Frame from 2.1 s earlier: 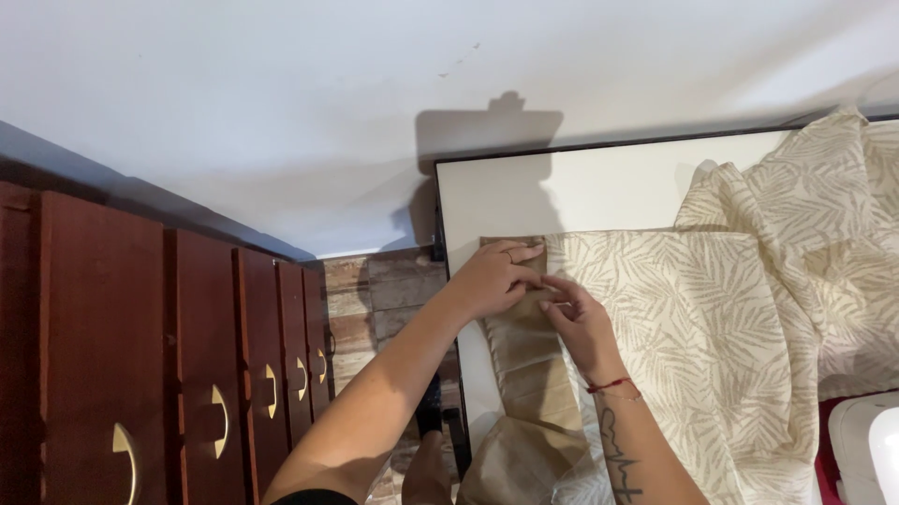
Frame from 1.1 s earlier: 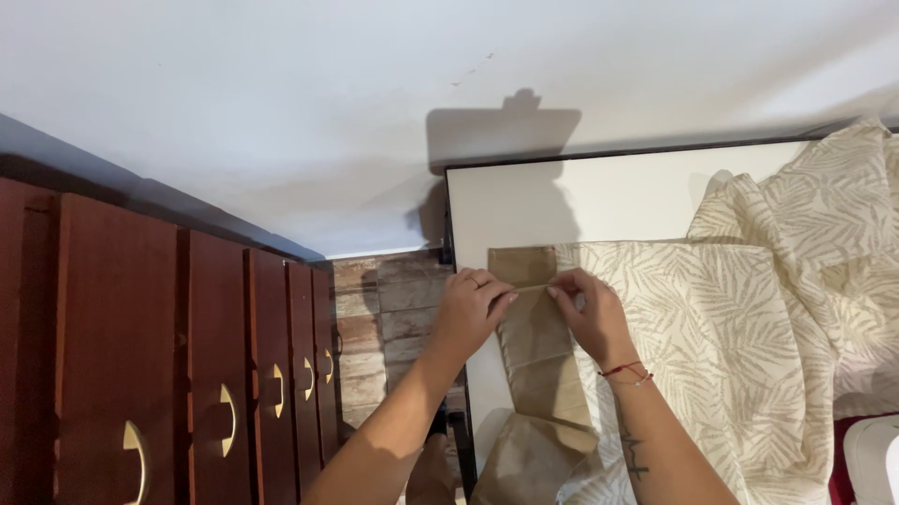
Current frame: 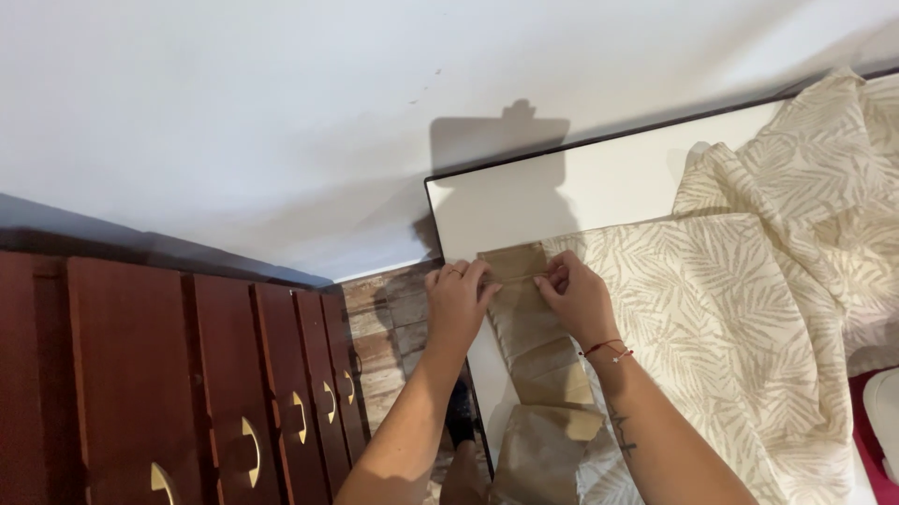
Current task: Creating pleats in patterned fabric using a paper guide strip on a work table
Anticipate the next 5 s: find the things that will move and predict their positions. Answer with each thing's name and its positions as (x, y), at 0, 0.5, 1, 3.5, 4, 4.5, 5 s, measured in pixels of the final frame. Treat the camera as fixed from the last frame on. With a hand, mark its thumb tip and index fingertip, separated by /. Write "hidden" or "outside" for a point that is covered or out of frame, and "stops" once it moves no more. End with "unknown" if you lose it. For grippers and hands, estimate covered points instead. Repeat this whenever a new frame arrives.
small sewing pin: hidden hidden hidden hidden hidden (619, 289) (567, 273)
left hand: (498, 285)/(491, 275) (529, 306)/(541, 277) (544, 310)/(545, 281) (551, 309)/(547, 280) (557, 315)/(548, 279) stops
right hand: (536, 285)/(549, 274) (539, 285)/(551, 271) (624, 305)/(631, 293) unknown

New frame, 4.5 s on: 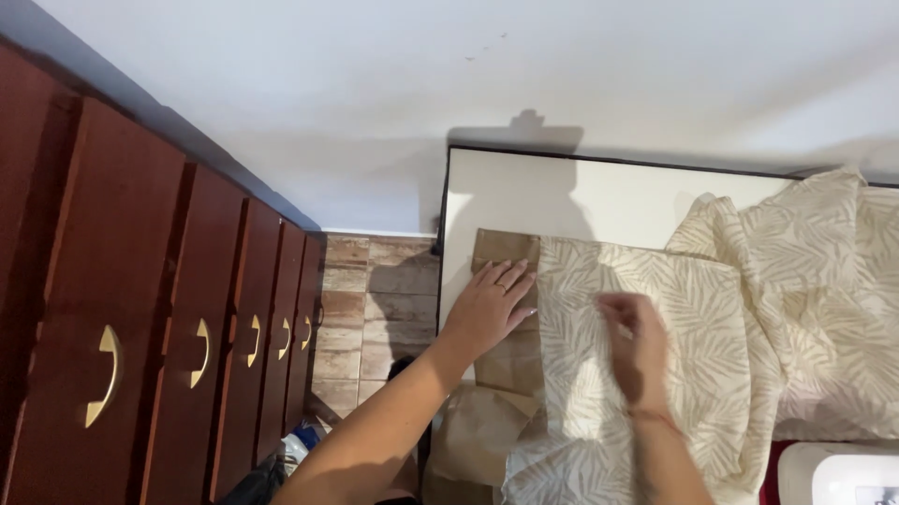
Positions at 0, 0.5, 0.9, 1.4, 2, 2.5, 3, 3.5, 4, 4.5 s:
small sewing pin: (597, 300) (555, 272) (550, 271) (540, 266) (535, 273) (532, 272) (539, 268) (537, 268) stops
left hand: (532, 309)/(534, 273) (535, 307)/(536, 274) (533, 307)/(537, 273) (532, 304)/(534, 270) (527, 298)/(527, 276) (524, 297)/(527, 279) (522, 299)/(525, 281) (523, 299)/(529, 276) (524, 304)/(533, 270) (511, 308)/(531, 278)
right hand: (616, 310)/(610, 308) (552, 269)/(554, 266) (550, 270)/(553, 267) (546, 270)/(545, 265) (541, 273)/(541, 267) (541, 275)/(538, 269) (544, 275)/(549, 262) (544, 277)/(558, 266) (557, 275)/(572, 263) (529, 384)/(538, 360)

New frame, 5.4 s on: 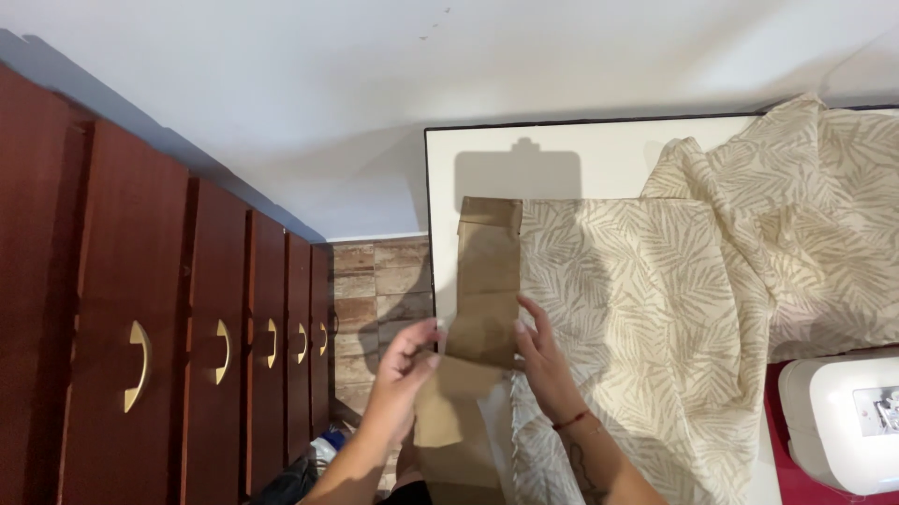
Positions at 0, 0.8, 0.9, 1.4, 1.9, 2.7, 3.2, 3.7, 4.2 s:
tan fabric strip: (480, 334) (487, 320) (487, 317) (486, 311) stops
left hand: (442, 363)/(438, 325) (450, 297)/(499, 270) (456, 301)/(496, 271) (455, 307)/(495, 272) (462, 302)/(492, 272) (462, 285)/(491, 271) (460, 269)/(474, 272) (479, 269)/(478, 268) (478, 270)/(470, 257)
right hand: (518, 324)/(519, 296) (513, 292)/(514, 269) (517, 292)/(517, 268) (522, 273)/(510, 264) (510, 281)/(512, 263) (515, 286)/(517, 272) (517, 275)/(524, 275) (520, 266)/(525, 277) (515, 272)/(523, 275)

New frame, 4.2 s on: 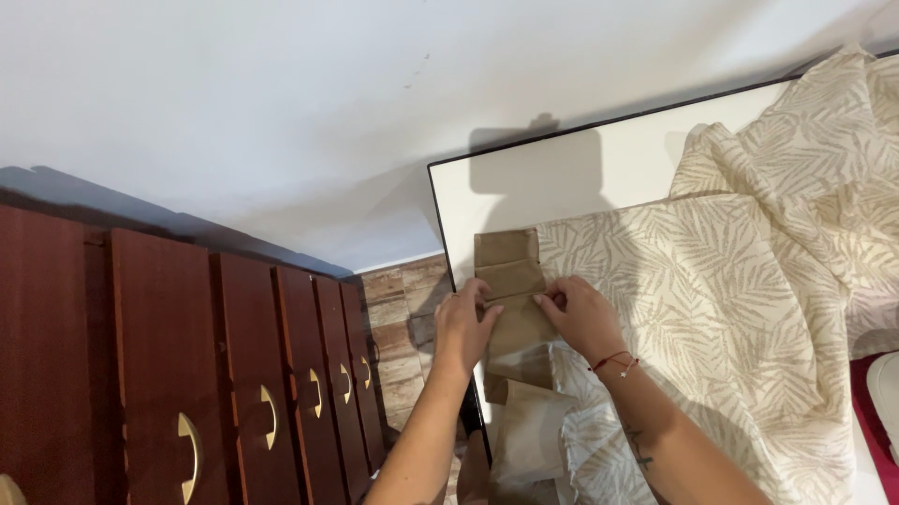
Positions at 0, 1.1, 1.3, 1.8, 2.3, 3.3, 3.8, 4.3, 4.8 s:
tan fabric strip: (518, 342) (536, 342) (535, 340) (532, 352) (525, 360) stops
left hand: (499, 309)/(489, 295) (524, 322)/(534, 306) (520, 323)/(530, 304) (524, 327)/(531, 301) (516, 321)/(532, 300) (523, 312)/(531, 285) (492, 313)/(495, 284) (488, 309)/(491, 286) (490, 316)/(493, 288)
right hand: (539, 301)/(548, 301) (536, 299)/(550, 303) (540, 300)/(552, 303) (548, 300)/(562, 292) (530, 346)/(544, 342) (545, 303)/(546, 282) (541, 298)/(549, 296) stops

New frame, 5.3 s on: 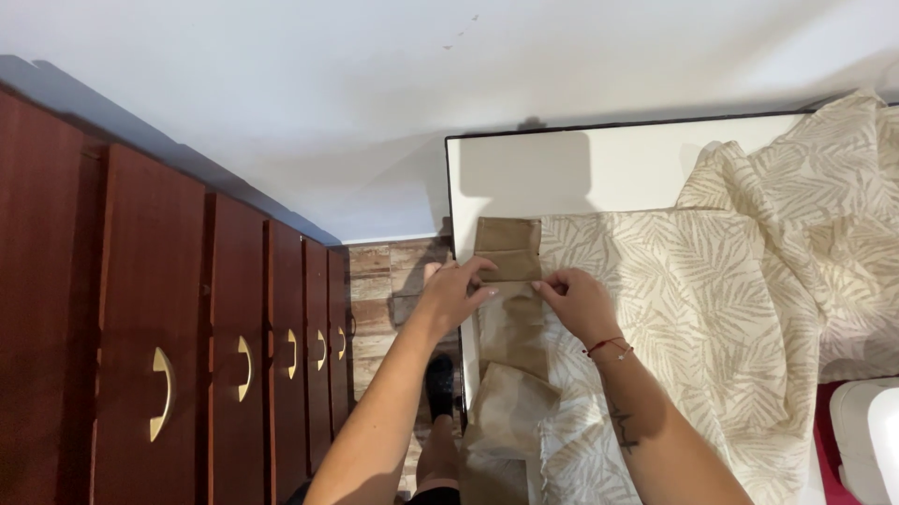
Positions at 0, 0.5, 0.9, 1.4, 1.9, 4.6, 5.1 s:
tan fabric strip: (513, 342) (512, 343) (513, 342) (531, 360) (516, 363) (519, 400) (519, 400)
left hand: (491, 293)/(492, 272) (489, 289)/(487, 275) (504, 297)/(509, 285) (531, 321)/(534, 302) (522, 313)/(532, 295) (536, 325)/(539, 297) (536, 328)/(542, 300)
right hand: (535, 286)/(544, 289) (534, 286)/(545, 293) (533, 286)/(546, 293) (535, 288)/(550, 283) (529, 364)/(548, 342) unknown

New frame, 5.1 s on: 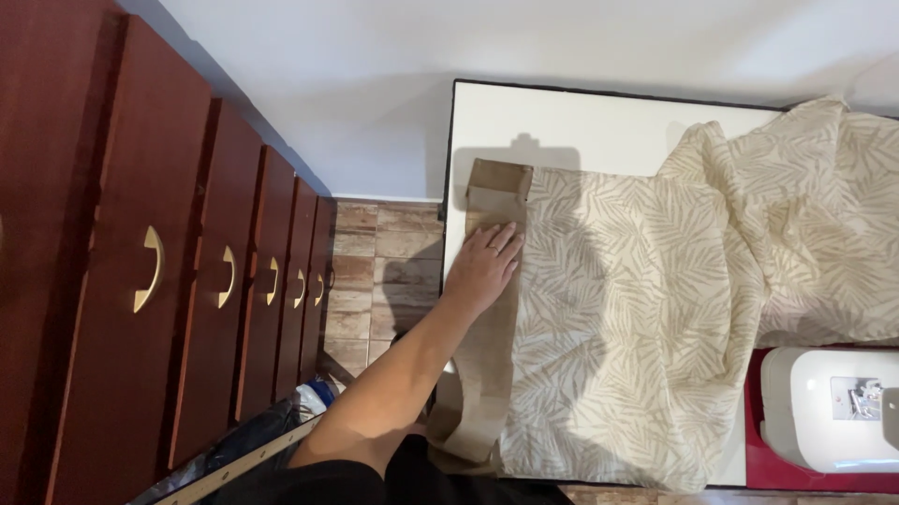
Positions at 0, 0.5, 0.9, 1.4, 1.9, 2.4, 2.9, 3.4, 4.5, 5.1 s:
small sewing pin: hidden hidden (545, 239) (540, 231) (539, 232) (541, 233) (537, 235) (529, 238) stops

